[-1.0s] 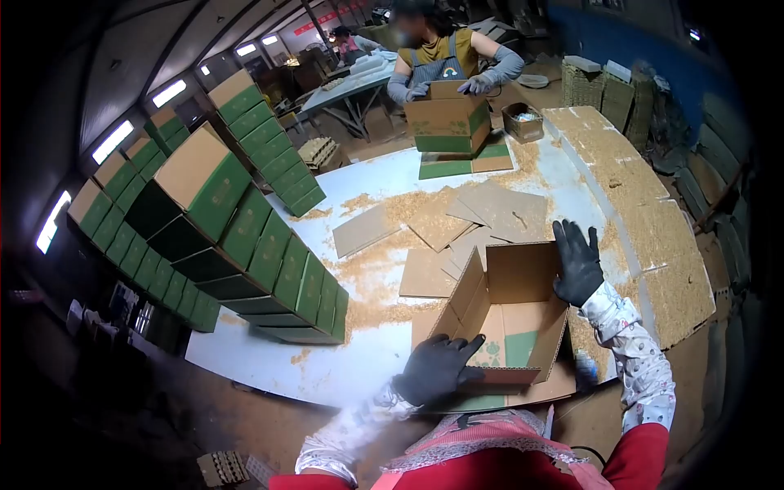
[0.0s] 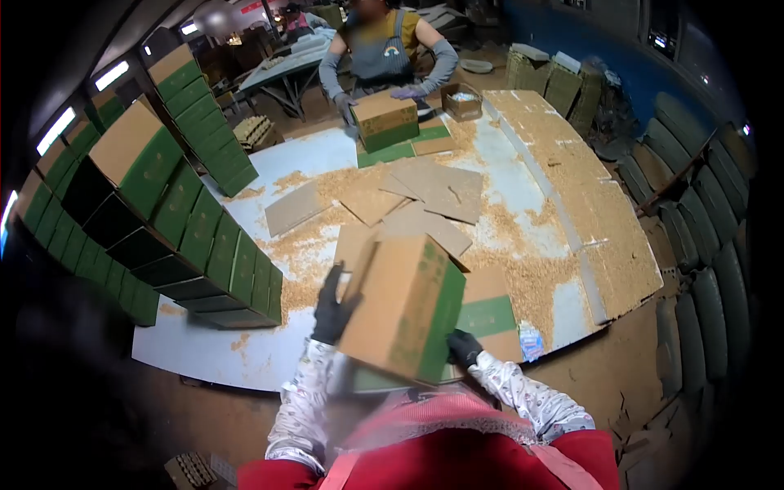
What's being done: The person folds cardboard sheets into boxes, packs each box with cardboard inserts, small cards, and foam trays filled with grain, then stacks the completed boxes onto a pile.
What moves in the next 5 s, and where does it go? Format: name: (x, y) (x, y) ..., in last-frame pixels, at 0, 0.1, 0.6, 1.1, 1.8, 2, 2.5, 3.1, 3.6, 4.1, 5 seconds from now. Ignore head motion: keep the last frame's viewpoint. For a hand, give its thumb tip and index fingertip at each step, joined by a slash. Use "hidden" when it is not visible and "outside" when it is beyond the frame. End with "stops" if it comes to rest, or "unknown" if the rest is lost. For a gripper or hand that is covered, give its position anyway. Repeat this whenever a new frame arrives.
green and brown cardboard box: (404, 309) (388, 307) (441, 305) (435, 295) (436, 299) (439, 316) (440, 328) (441, 311) (441, 311) (441, 311) (447, 300)
white foam tray of grain: (619, 276) (619, 276) (619, 276) (615, 282) (553, 240) (465, 229) (442, 306) (436, 313) (443, 315) (443, 315) hidden
plain cardboard insert: (423, 228) (423, 228) (423, 228) (423, 228) (423, 228) (423, 228) (423, 228) (423, 228) (427, 235) (393, 198) (432, 316)
small printed card: hidden hidden hidden hidden hidden hidden hidden hidden (527, 328) (531, 325) (473, 300)
left hand: (366, 303)/(356, 278) (353, 318)/(352, 305) (377, 302)/(386, 282) (387, 284)/(393, 268) (386, 288)/(379, 262) (369, 268)/(380, 262) (380, 293)/(377, 266) (400, 254)/(400, 242) (433, 258)/(436, 235) (403, 195)/(399, 191) (386, 338)/(406, 315)
right hand: (450, 329)/(456, 311) (433, 330)/(435, 310) (528, 303)/(526, 293) (600, 323)/(609, 324) (595, 287)/(583, 270) (533, 265)/(525, 246) (497, 332)/(493, 296) (486, 300)/(484, 288) (523, 340)/(537, 326) (537, 333)/(539, 326) (502, 312)/(490, 301)

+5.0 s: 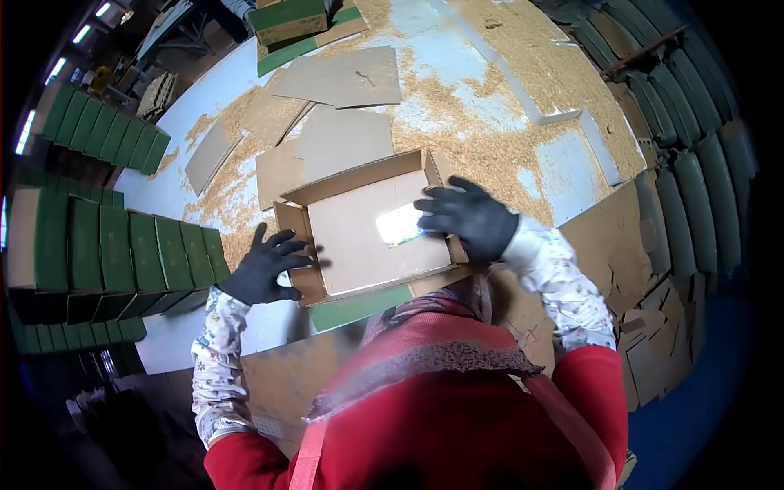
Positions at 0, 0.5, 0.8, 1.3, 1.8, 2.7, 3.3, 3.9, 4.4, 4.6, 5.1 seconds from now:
green and brown cardboard box: (370, 228) (371, 238) (241, 208) (22, 193) (23, 244) (16, 234) stops
green and brown cardboard box: (368, 304) (368, 304) (368, 304) (368, 304) (368, 304) (350, 246) (315, 286) (323, 286) (348, 239) (362, 226) (368, 215)
small printed card: (402, 224) (385, 237) (385, 237) hidden hidden hidden hidden hidden hidden hidden hidden
left hand: (308, 297)/(323, 264) (328, 280)/(316, 262) (167, 322)/(168, 300) (38, 310)/(35, 301) (40, 317)/(41, 315) (268, 267)/(250, 274) (338, 393)/(308, 349) (311, 292)/(275, 250) (325, 303)/(328, 288) (294, 263)/(292, 240) (299, 228)/(306, 213)
right hand: (441, 236)/(421, 226) (417, 216)/(438, 191) (315, 183)/(305, 182) unknown

